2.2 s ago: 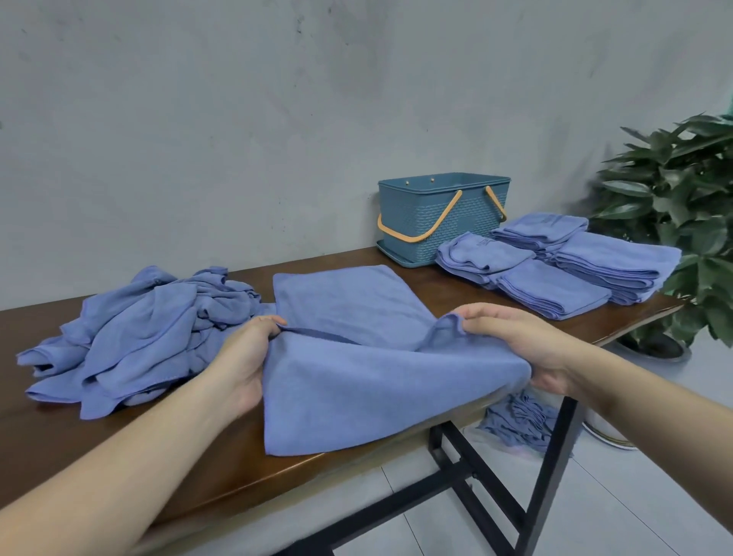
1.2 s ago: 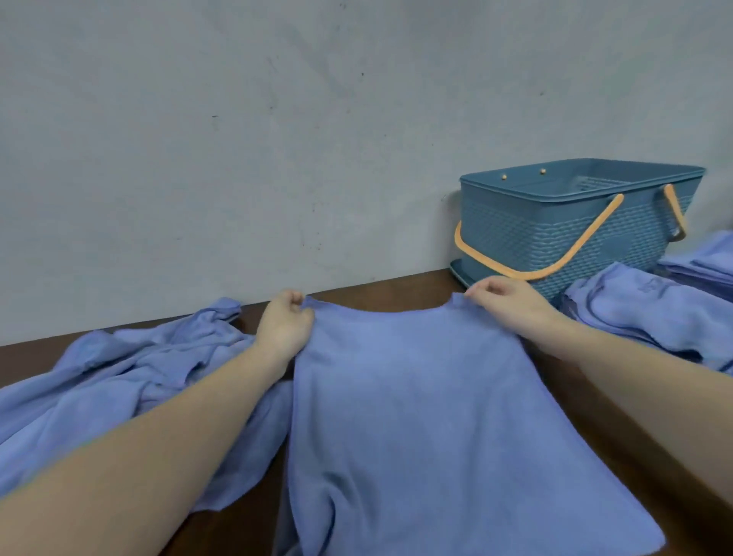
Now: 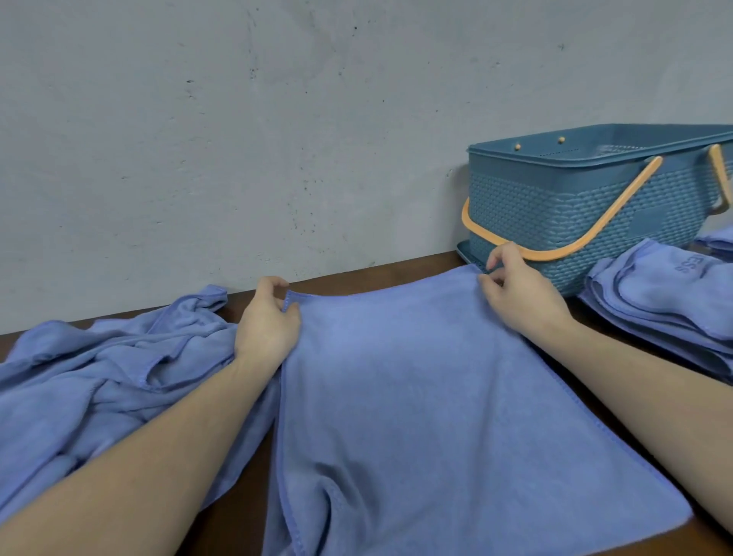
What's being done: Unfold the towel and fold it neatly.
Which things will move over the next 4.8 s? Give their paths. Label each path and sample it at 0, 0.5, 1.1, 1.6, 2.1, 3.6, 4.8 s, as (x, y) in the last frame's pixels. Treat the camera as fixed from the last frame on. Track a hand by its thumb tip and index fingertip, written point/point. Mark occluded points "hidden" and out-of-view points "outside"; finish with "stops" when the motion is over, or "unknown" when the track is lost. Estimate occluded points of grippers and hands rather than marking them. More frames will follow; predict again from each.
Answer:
blue microfiber towel: (435, 418) (433, 414) (440, 468) (463, 517) outside outside outside
left hand: (288, 302)/(287, 285) (319, 366)/(315, 333) outside/(308, 551) outside outside outside (201, 546)/(237, 468)
right hand: (485, 278)/(494, 269) (513, 330)/(517, 293) outside outside outside outside outside/(690, 488)

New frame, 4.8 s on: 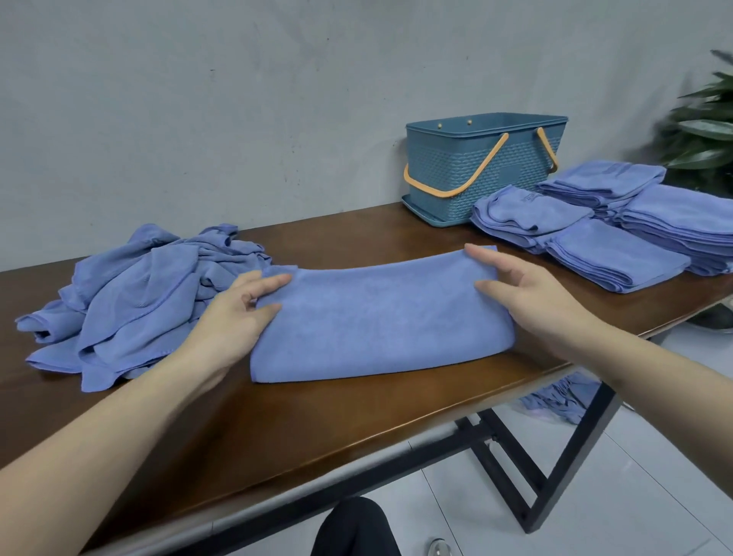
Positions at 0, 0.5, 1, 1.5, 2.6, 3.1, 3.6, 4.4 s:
blue microfiber towel: (384, 321) (378, 309) (370, 310) (378, 310) (323, 329) (314, 316) (333, 323) (347, 319)
left hand: (278, 299)/(289, 270) (297, 298)/(295, 272) (285, 317)/(289, 299) (308, 326)/(315, 330) (270, 262)/(286, 251) (301, 311)/(300, 273) (310, 312)/(312, 294) (321, 319)/(327, 299)
right hand: (475, 282)/(462, 245) (449, 278)/(432, 253) (458, 316)/(452, 298) (487, 317)/(469, 306) (326, 281)/(304, 264) (339, 354)/(317, 323) (387, 351)/(372, 350) (373, 313)/(366, 265)

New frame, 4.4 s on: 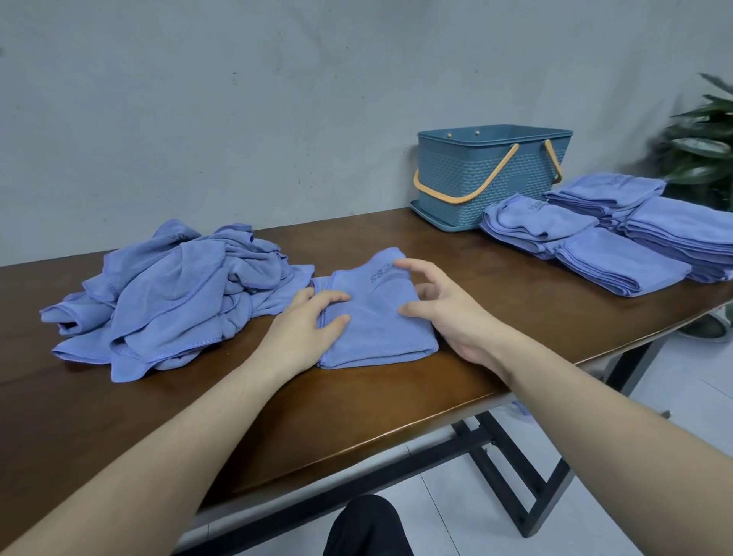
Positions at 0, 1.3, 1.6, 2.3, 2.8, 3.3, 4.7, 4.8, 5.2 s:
blue microfiber towel: (376, 315) (571, 242) (629, 220) (717, 211) (699, 205) stops
blue microfiber towel: hidden hidden hidden hidden hidden hidden (245, 258) (249, 250) (296, 247)
left hand: (345, 316)/(349, 297) (528, 231)/(512, 212) (575, 208)/(570, 188) (658, 209)/(687, 199) (656, 211)/(659, 202) (533, 248)/(532, 238) (217, 261)/(231, 257) (224, 258)/(235, 254) (300, 264)/(278, 224)
right hand: (398, 310)/(392, 264) (601, 237)/(578, 199) (658, 205)/(659, 187) outside outside/(705, 207) (589, 258)/(568, 244) (255, 255)/(251, 251) (271, 244)/(262, 243) (346, 232)/(340, 235)

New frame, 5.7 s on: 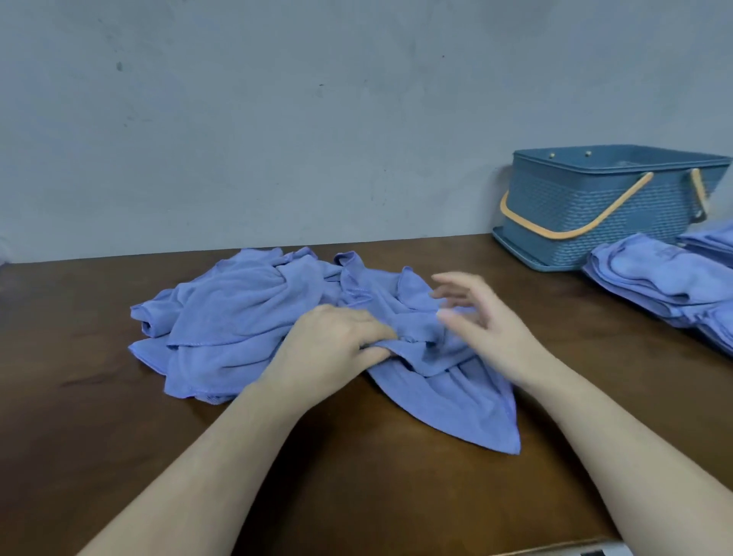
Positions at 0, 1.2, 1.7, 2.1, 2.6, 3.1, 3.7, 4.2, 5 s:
blue microfiber towel: (426, 350) (482, 388) (492, 398) (493, 403) (482, 393) (466, 392) (458, 370) (467, 350) (475, 312)
left hand: (393, 342)/(392, 346) (466, 422)/(453, 401) (483, 444)/(472, 405) (457, 417)/(465, 414) (437, 342)/(431, 340) (417, 286)/(404, 286) (394, 284)/(401, 268) (390, 259)/(394, 254) (455, 293)/(451, 284)
right hand: (438, 321)/(431, 284) (532, 409)/(527, 391) (593, 424)/(606, 410) (600, 442)/(637, 441) (533, 374)/(522, 380) (479, 322)/(474, 302) (509, 281)/(517, 259) (529, 262)/(511, 263) (516, 290)/(507, 287)

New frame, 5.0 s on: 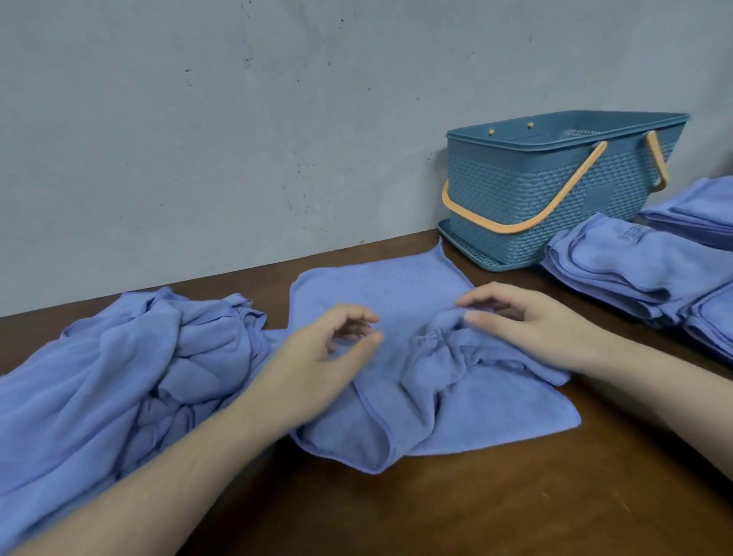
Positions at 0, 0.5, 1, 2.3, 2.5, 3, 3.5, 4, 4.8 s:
blue microfiber towel: (412, 358) (399, 357) (420, 415) outside outside (428, 547) outside (413, 415) (407, 406)
left hand: (383, 337)/(379, 321) (405, 411)/(401, 355) (447, 521)/(436, 514) outside outside (253, 523)/outside (237, 462)/(296, 485) (276, 266)/(308, 274) (302, 299)/(313, 283)
right hand: (463, 318)/(454, 309) (499, 410)/(505, 385) (565, 503)/(545, 407) outside outside (636, 514)/(581, 553) (630, 468)/(561, 446) (521, 285)/(484, 246) (474, 300)/(455, 265)

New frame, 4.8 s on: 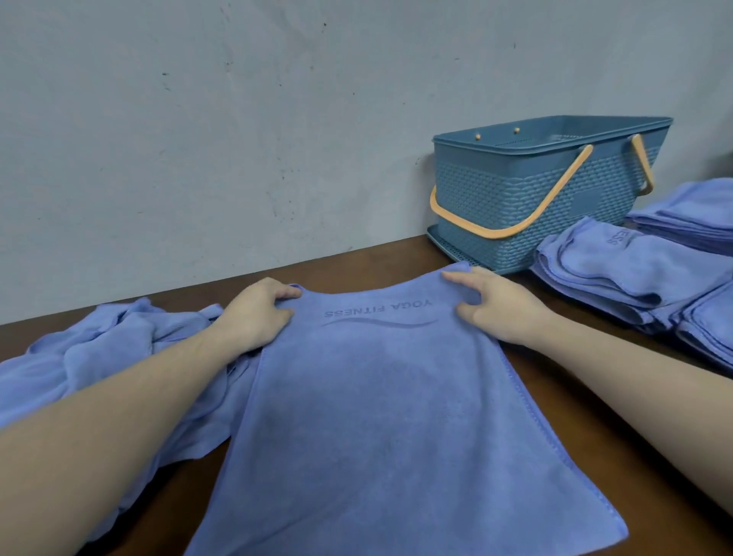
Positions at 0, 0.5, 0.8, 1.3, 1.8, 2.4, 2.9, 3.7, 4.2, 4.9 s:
blue microfiber towel: (395, 418) (384, 417) (389, 413) (381, 433) (374, 434) (391, 461) (394, 479) outside (418, 473) (419, 474)
left hand: (286, 308)/(297, 291) (291, 310)/(296, 293) (294, 370)/(303, 346) outside/(242, 551) outside (219, 534)/outside outside outside (237, 451)/(246, 369) (250, 454)/(273, 417)
right hand: (462, 307)/(443, 271) (457, 311)/(443, 273) (489, 343)/(479, 293) (602, 554)/(564, 530) outside/(558, 513) (630, 508)/(623, 549) outside outside (573, 374)/(539, 344) (539, 397)/(512, 387)

